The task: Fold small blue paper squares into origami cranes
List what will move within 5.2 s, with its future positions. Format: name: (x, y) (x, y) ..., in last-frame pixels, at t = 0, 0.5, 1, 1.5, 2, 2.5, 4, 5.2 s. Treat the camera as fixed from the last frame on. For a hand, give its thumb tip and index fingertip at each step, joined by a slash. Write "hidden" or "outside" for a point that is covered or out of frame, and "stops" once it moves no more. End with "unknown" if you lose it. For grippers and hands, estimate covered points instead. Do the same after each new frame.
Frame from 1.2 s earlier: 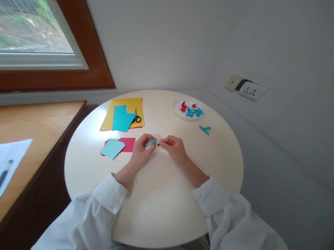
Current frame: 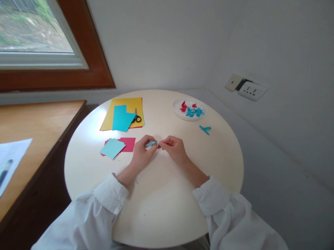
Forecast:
light blue folded origami paper: (152, 144) (152, 143) (152, 142) (151, 142) (152, 143) (154, 143) (156, 141) (159, 139)
left hand: (155, 145)/(156, 143) (156, 144)/(155, 143) (153, 143)/(154, 141) (153, 143)/(154, 141) (153, 143)/(155, 142) (157, 143)/(157, 141) (157, 144)/(158, 139) (157, 138)/(155, 138)
right hand: (160, 143)/(163, 145) (159, 143)/(162, 139) stops

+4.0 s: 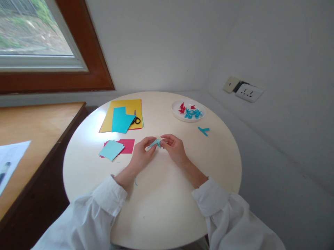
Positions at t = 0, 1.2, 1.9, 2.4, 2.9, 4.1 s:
left hand: (156, 145)/(157, 140) (156, 140)/(154, 140) (156, 142)/(155, 142) (156, 141)/(155, 141) (157, 145)/(153, 141) (153, 140)/(150, 136)

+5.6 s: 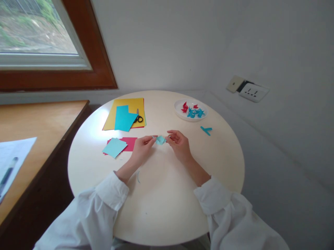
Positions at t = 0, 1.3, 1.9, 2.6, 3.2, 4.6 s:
light blue folded origami paper: (161, 140) (163, 147) (160, 141) (164, 138) (160, 135) (160, 139)
left hand: (157, 138)/(159, 139) (163, 145)/(161, 149) (158, 141)/(157, 142) (157, 139)/(154, 138) (158, 139)/(156, 140) (159, 141)/(158, 138)

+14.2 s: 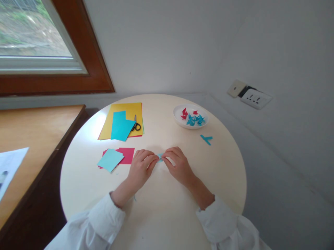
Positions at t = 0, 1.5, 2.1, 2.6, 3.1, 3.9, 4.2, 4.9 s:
left hand: (158, 159)/(158, 161) (153, 155)/(153, 155) (152, 156)/(156, 155) (154, 157)/(156, 157) (154, 158)/(156, 159) stops

